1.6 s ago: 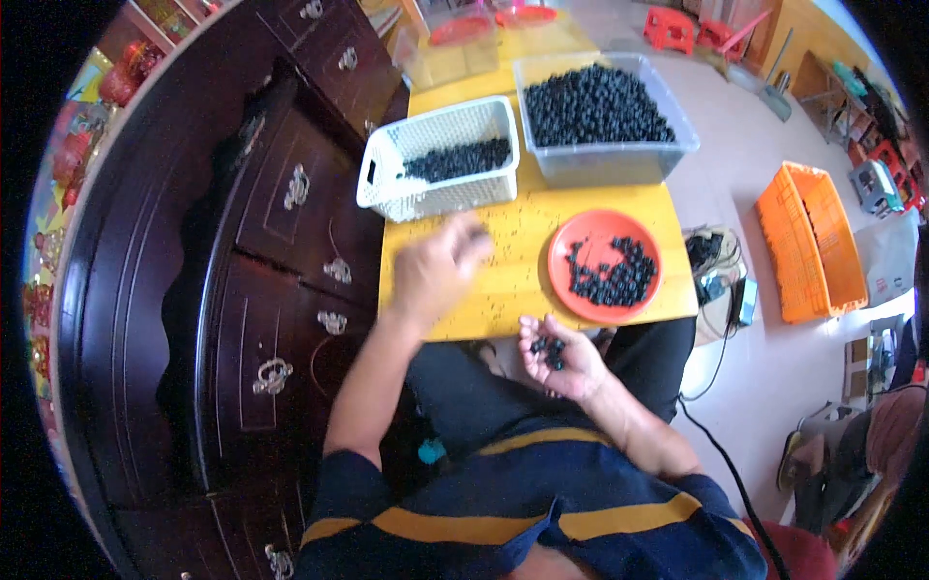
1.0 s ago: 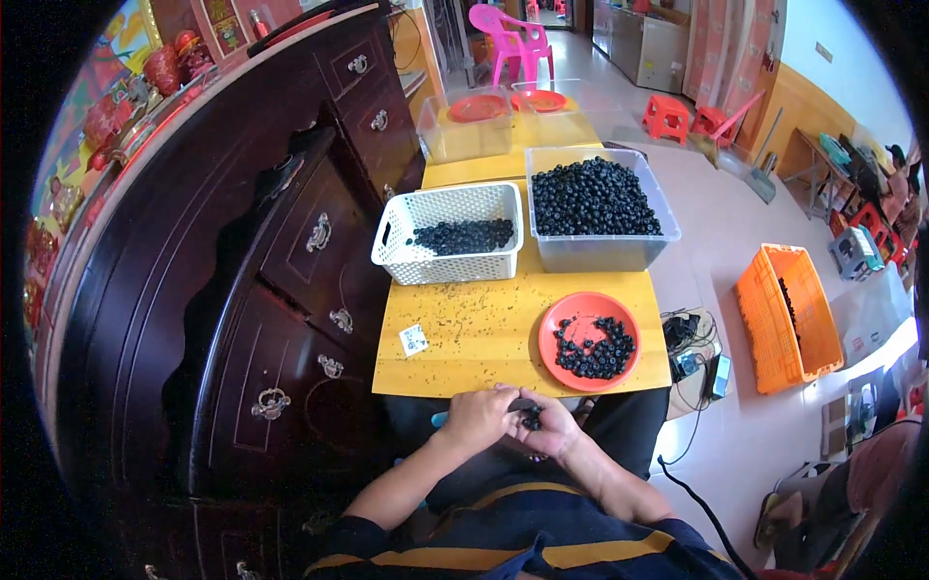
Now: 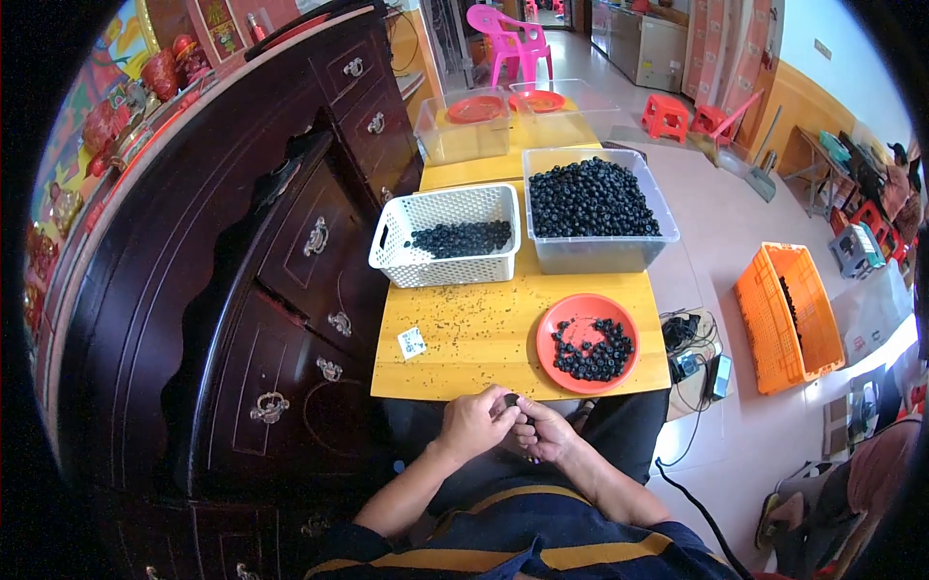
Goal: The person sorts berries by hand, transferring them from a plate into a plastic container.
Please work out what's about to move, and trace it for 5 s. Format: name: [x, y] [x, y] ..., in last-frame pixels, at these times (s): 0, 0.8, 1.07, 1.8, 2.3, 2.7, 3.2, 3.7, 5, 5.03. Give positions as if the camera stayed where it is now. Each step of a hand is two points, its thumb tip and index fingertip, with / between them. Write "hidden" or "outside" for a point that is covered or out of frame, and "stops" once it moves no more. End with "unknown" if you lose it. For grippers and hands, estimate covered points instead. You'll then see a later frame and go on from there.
small dark trimming knife: [509, 399] [505, 402] [489, 397] [506, 404] [512, 410] [512, 408] [512, 410] [507, 402] [505, 367] [511, 379]
left hand: [516, 408]/[506, 401] [516, 414]/[511, 405] [514, 409]/[515, 409] [522, 425]/[496, 409] [527, 427]/[498, 413] [527, 426]/[495, 411] [525, 424]/[496, 414] [522, 422]/[495, 406] [511, 381]/[502, 365] [514, 391]/[506, 375]
right hand: [521, 396]/[517, 410] [525, 399]/[513, 411] [527, 404]/[521, 415] [528, 403]/[517, 412] [525, 412]/[510, 404] [523, 409]/[518, 409] [526, 406]/[525, 413] [520, 402]/[518, 409] [532, 388]/[510, 392] [531, 388]/[509, 390]

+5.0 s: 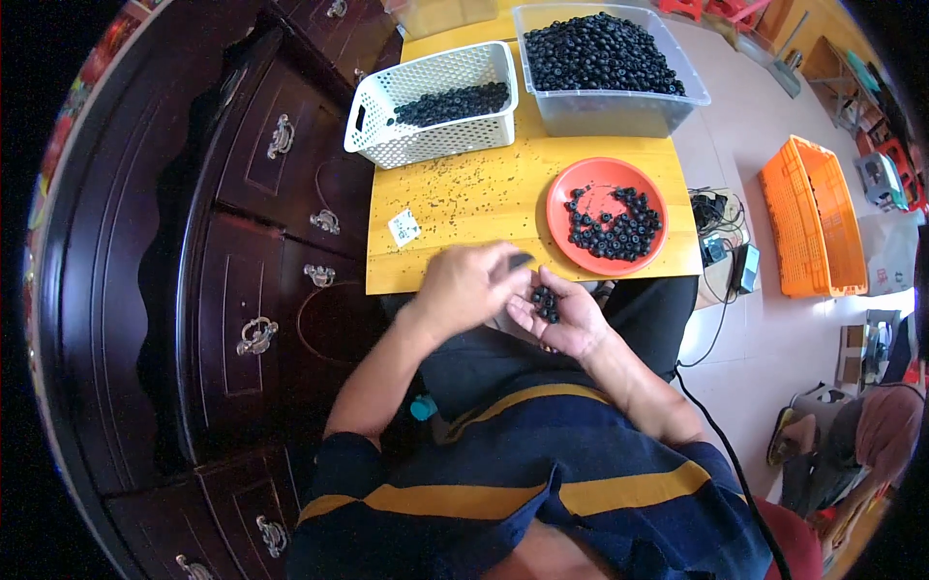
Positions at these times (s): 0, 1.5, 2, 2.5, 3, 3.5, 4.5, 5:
small dark trimming knife: [518, 261] [516, 292] [492, 285] [523, 292] [524, 295] [518, 282] [440, 134] [533, 321]
left hand: [522, 275]/[512, 256] [515, 307]/[511, 289] [520, 302]/[521, 295] [540, 314]/[511, 294] [539, 311]/[509, 296] [539, 304]/[504, 290] [466, 154]/[444, 142] [532, 333]/[531, 310]
right hand: [544, 269]/[518, 273] [524, 290]/[521, 303] [533, 286]/[521, 299] [535, 285]/[522, 299] [534, 284]/[529, 292] [538, 274]/[534, 295] [531, 279]/[505, 283] [526, 283]/[501, 285]

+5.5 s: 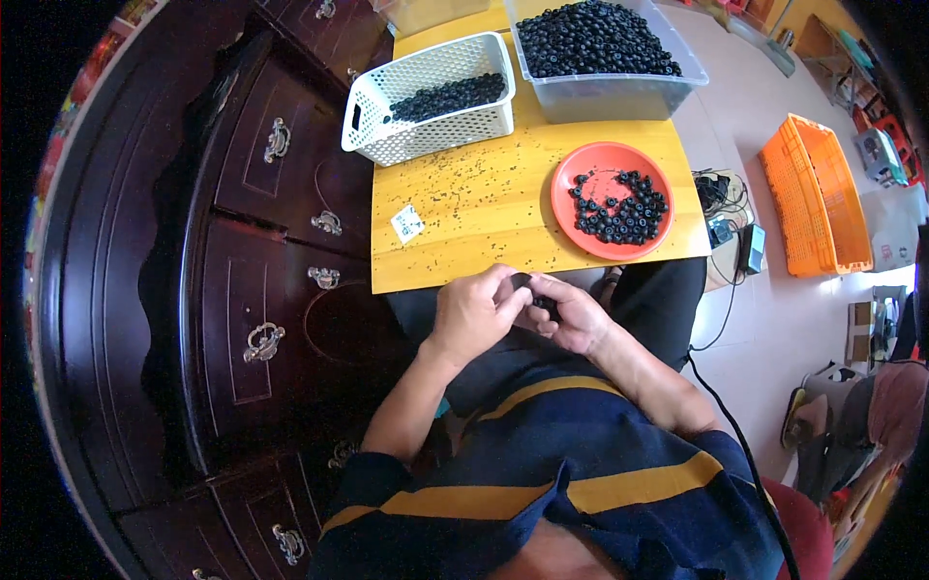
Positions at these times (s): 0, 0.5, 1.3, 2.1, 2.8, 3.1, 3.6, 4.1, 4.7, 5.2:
small dark trimming knife: [520, 280] [499, 277] [523, 279] [530, 287] [528, 286] [529, 289] [528, 284] [518, 279] [456, 166] [541, 298]
left hand: [525, 294]/[515, 280] [532, 298]/[522, 292] [543, 295]/[516, 281] [548, 309]/[513, 290] [551, 310]/[509, 292] [547, 310]/[511, 293] [545, 303]/[511, 288] [534, 291]/[517, 279] [476, 184]/[456, 166] [536, 306]/[533, 286]
right hand: [537, 272]/[526, 281] [535, 279]/[512, 290] [552, 273]/[545, 284] [541, 286]/[532, 291] [540, 284]/[529, 291] [542, 285]/[533, 290] [541, 276]/[540, 288] [539, 268]/[534, 281] [545, 262]/[515, 263] [540, 269]/[512, 269]

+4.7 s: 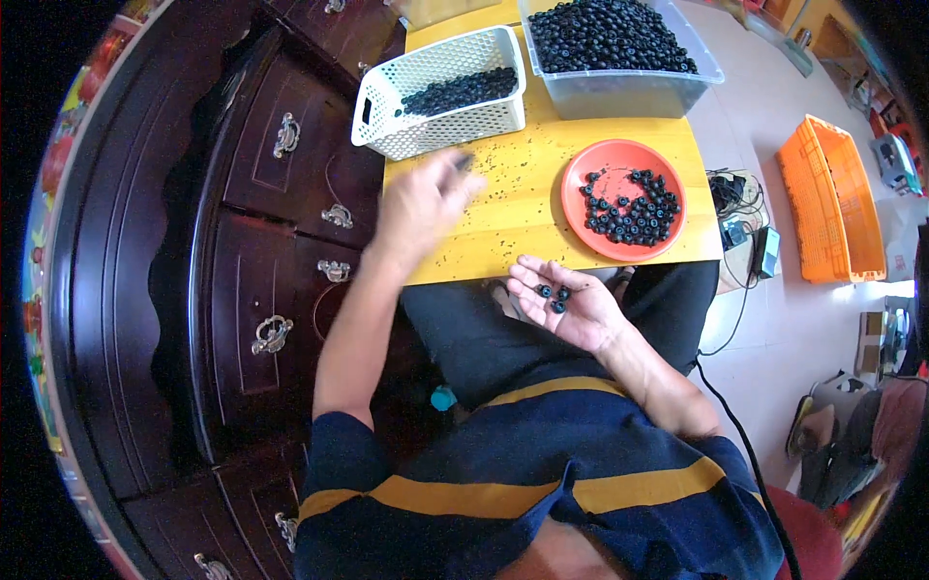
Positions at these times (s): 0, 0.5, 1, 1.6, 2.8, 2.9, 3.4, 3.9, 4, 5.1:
small dark trimming knife: [463, 162] [548, 297] [520, 282] [504, 284] [541, 284] [536, 279] [537, 273] [542, 279] [541, 279] hidden
left hand: [482, 181]/[463, 162] [543, 305]/[541, 285] [540, 286]/[538, 274] [537, 283]/[541, 271] [556, 298]/[523, 285] [555, 294]/[522, 282] [555, 292]/[521, 276] [556, 288]/[524, 283] [555, 291]/[523, 279] [596, 300]/[584, 266]
right hand: [553, 260]/[523, 261] [548, 267]/[519, 267] [551, 272]/[536, 286] [556, 270]/[535, 278] [550, 270]/[550, 283] [550, 268]/[548, 282] [551, 272]/[546, 279] [553, 267]/[553, 281] [552, 267]/[552, 283] [539, 267]/[525, 275]

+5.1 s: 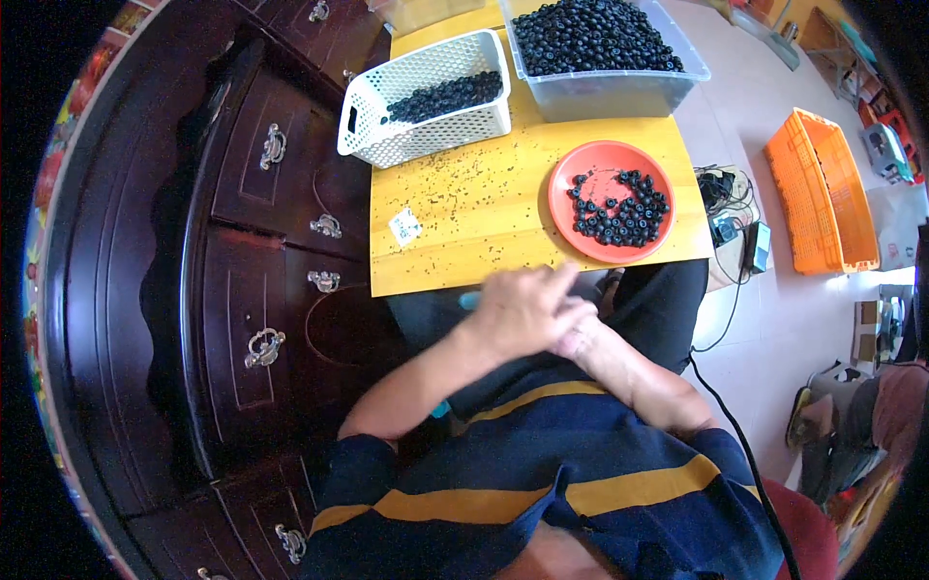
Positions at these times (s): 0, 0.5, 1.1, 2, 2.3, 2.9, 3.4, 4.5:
small dark trimming knife: hidden [538, 299] [545, 318] [517, 285] [514, 289] [515, 312] [521, 283] [526, 286]
left hand: [587, 304]/[573, 270] [543, 310]/[535, 289] [544, 327]/[540, 304] [525, 295]/[514, 292] [529, 298]/[520, 296] [530, 289]/[528, 277] [544, 304]/[510, 291] [545, 301]/[510, 288]
right hand: [528, 273]/[515, 281] [536, 281]/[518, 281] [533, 278]/[515, 279] [536, 274]/[520, 283] [539, 277]/[524, 291] [545, 271]/[545, 289] [544, 280]/[541, 300] [541, 280]/[536, 289]

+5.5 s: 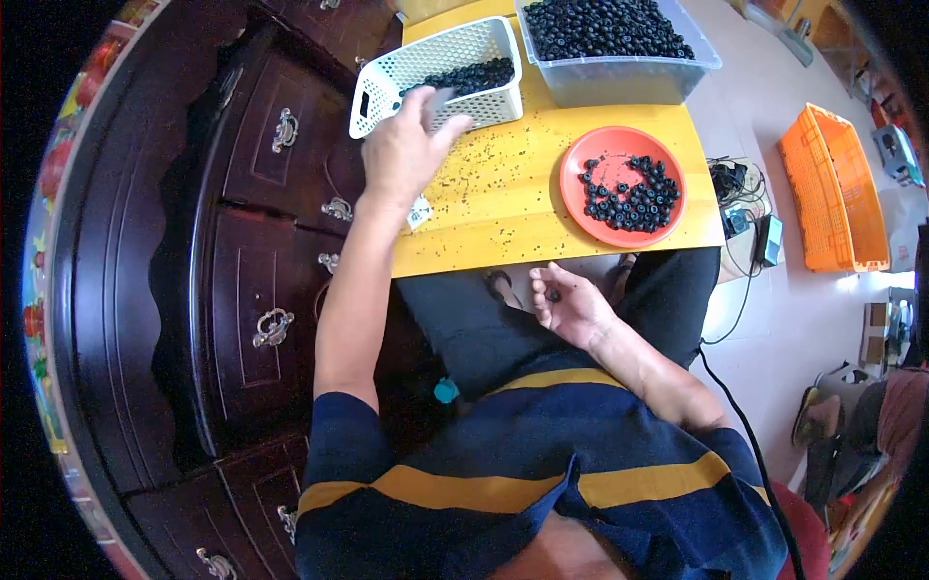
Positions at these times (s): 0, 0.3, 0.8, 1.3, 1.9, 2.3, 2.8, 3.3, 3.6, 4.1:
small dark trimming knife: [440, 97] [540, 254] [532, 255] [509, 263] [538, 258] stops
black berry-like piece: [553, 296] [548, 286] [545, 281] [542, 276] [545, 268] [545, 270] [544, 269] [542, 267] [543, 264] hidden
left hand: [471, 129]/[444, 111] [542, 269]/[535, 244] [543, 267]/[536, 253] [539, 264]/[540, 259] [559, 281]/[526, 266] [560, 282]/[526, 265] [558, 278]/[524, 266] stops
right hand: [549, 263]/[534, 276] [560, 252]/[532, 261] [556, 253]/[535, 256] [555, 258]/[539, 269] [557, 255]/[549, 265] stops

